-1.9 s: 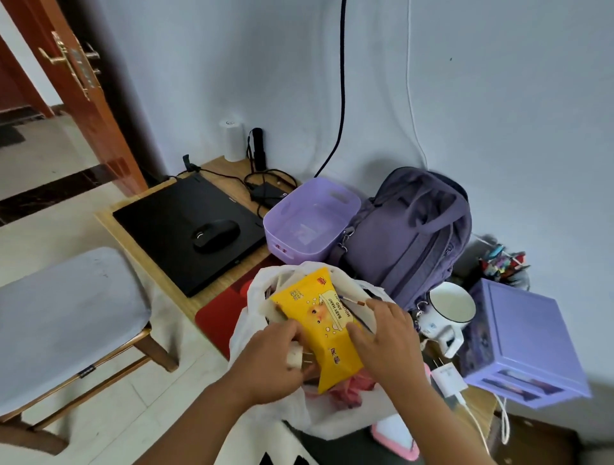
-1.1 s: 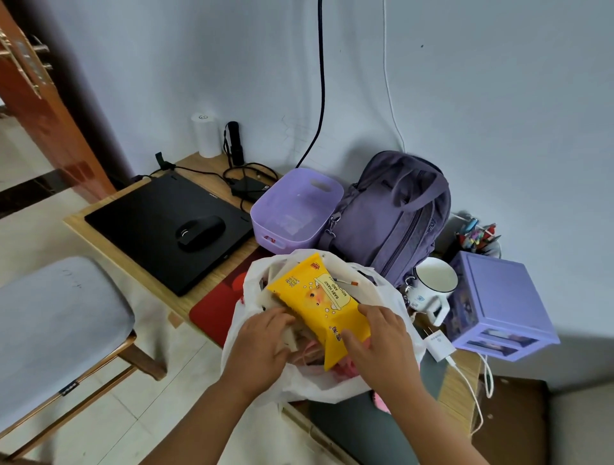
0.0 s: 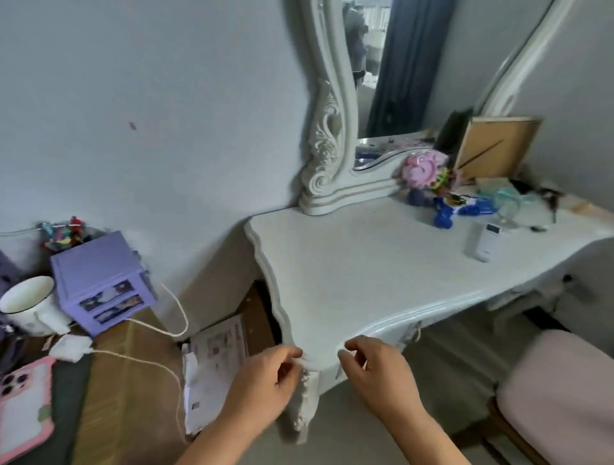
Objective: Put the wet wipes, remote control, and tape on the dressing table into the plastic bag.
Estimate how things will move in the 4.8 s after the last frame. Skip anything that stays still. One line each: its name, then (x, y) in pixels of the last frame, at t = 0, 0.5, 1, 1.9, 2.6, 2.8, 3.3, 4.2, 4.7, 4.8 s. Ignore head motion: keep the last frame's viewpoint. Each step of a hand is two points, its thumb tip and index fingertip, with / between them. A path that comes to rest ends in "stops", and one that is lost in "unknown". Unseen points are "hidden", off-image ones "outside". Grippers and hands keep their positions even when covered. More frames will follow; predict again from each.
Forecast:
white remote control: (487, 242) (487, 242) (487, 242) (482, 242) (446, 236) (402, 254) (245, 418) outside outside outside
small tape roll: (509, 225) (509, 225) (509, 225) (508, 225) (467, 225) (429, 236) (286, 349) outside outside outside
left hand: (302, 365)/(306, 350) (416, 322)/(417, 317) (459, 248)/(458, 245) (496, 240)/(477, 233) (461, 235)/(446, 227) (420, 254)/(398, 239) (275, 405)/(224, 404) outside outside outside
right hand: (340, 345)/(341, 343) (470, 328)/(469, 333) (514, 268)/(520, 264) (513, 231)/(509, 222) (465, 231)/(471, 226) (423, 240)/(431, 235) (278, 363)/(281, 344) outside outside outside

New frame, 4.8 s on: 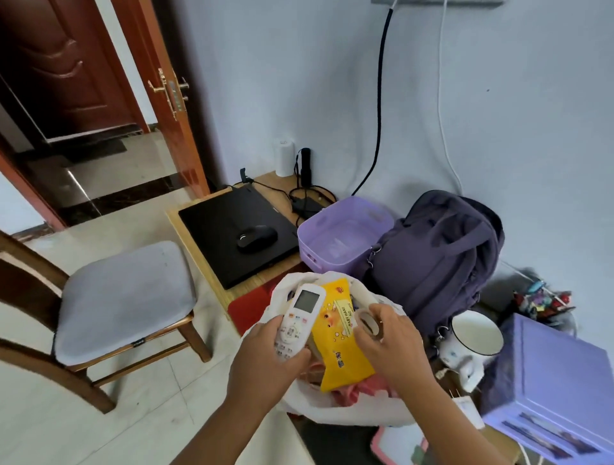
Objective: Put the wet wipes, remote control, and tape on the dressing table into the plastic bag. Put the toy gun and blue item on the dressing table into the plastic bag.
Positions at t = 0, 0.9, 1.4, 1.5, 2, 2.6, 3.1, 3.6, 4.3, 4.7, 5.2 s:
white remote control: (296, 326) (355, 298) (386, 324) (385, 322) (376, 319) (376, 319) hidden hidden hidden hidden hidden
small tape roll: (367, 323) (387, 351) (387, 351) (387, 351) (387, 351) (387, 351) hidden hidden hidden hidden hidden
left hand: (311, 343)/(280, 305) (347, 307)/(357, 272) (369, 308)/(389, 288) (368, 304)/(381, 281) (368, 320)/(377, 309) outside outside unknown
right hand: (356, 322)/(364, 307) (430, 315)/(431, 327) (433, 319)/(433, 324) (430, 321)/(434, 323) (428, 355)/(433, 364) outside unknown

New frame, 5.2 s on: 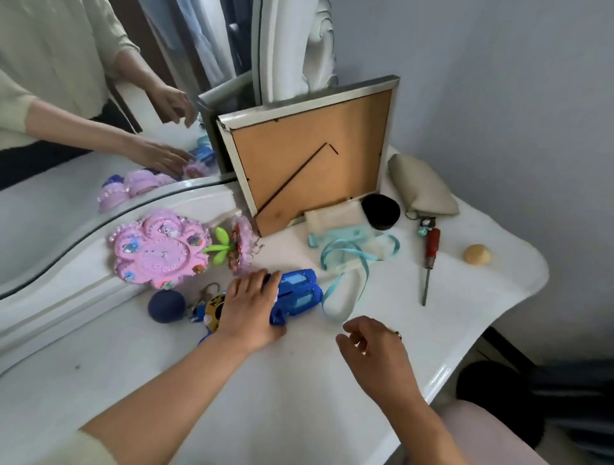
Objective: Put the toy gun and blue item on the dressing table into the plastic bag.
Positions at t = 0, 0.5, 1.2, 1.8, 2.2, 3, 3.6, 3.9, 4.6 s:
blue toy gun: (254, 305) (249, 338) (236, 339) (186, 379) outside hidden hidden hidden hidden
translucent pouch with teal strap: (338, 227) (338, 227) (335, 233) (295, 293) outside hidden hidden hidden hidden
left hand: (286, 321)/(277, 266) (282, 338)/(259, 283) (267, 338)/(232, 285) (215, 386)/(170, 322) outside unknown
right hand: (340, 331)/(342, 326) (340, 290)/(353, 271) (307, 255)/(323, 226) (297, 297)/(287, 275) outside unknown

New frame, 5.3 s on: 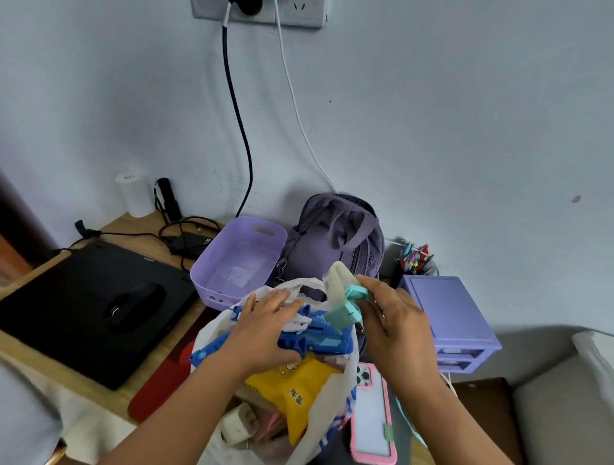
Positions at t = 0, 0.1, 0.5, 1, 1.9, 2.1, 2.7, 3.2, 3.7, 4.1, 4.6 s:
white plastic bag: (283, 383) (283, 383) (283, 383) (283, 383) (283, 383) (283, 383) (283, 383) (283, 383) (283, 383) (269, 386) (258, 391)
translucent pouch with teal strap: (344, 297) (332, 295) (225, 330) (238, 370) (235, 389) (235, 389) (241, 391) (238, 409) (231, 417) (219, 419) (212, 423)
left hand: (302, 349)/(304, 292) (291, 347)/(288, 291) (211, 357)/(195, 315) (203, 387)/(221, 356) (303, 389)/(296, 350) (303, 388)/(298, 350) (278, 378)/(284, 344) (246, 375)/(266, 342) (222, 368)/(237, 340) (173, 422)/(181, 415) (130, 421)/(136, 440)
right hand: (358, 300)/(352, 275) (347, 298)/(341, 273) (255, 320)/(237, 300) (254, 382)/(234, 360) (354, 461)/(353, 420) (334, 458)/(333, 418) (345, 362)/(342, 362) (302, 349)/(285, 339) (258, 422)/(251, 381) (243, 434)/(241, 374) (222, 447)/(195, 402)

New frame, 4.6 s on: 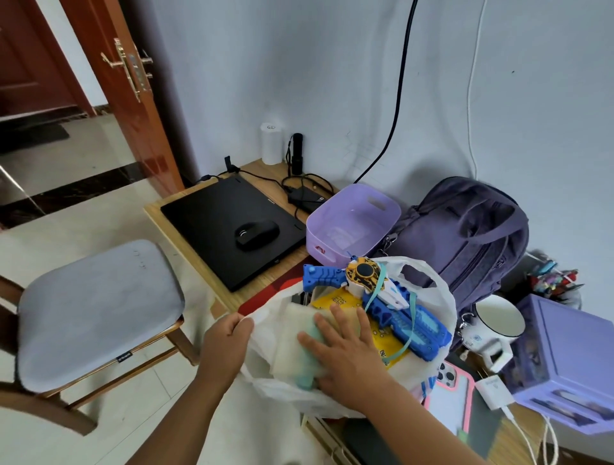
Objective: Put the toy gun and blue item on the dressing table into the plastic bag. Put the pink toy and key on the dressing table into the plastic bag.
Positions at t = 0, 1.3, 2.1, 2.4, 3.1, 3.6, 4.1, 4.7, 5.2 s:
translucent pouch with teal strap: (309, 345) (328, 347) stops
left hand: (248, 317)/(250, 332) outside unknown
right hand: (308, 369)/(296, 324) outside unknown

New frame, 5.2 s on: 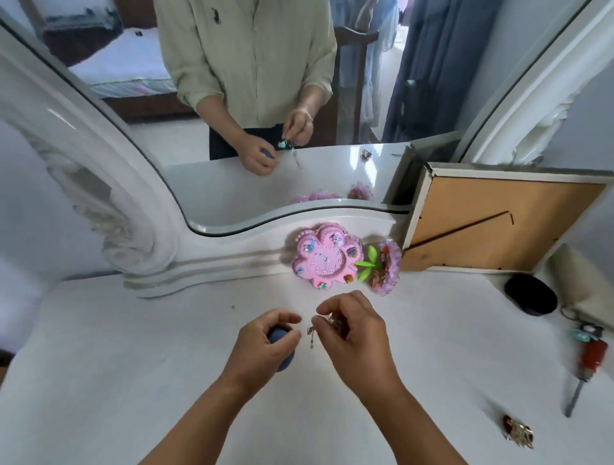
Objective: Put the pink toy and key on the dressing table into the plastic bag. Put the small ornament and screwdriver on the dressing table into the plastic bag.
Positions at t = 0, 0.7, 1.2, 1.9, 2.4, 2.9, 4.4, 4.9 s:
dark blue ball: (280, 345) outside outside hidden outside outside hidden hidden
silver metal keychain: (324, 327) outside outside outside outside outside hidden hidden
left hand: (298, 330)/(301, 324) outside outside unknown
right hand: (316, 319)/(318, 317) outside outside outside unknown

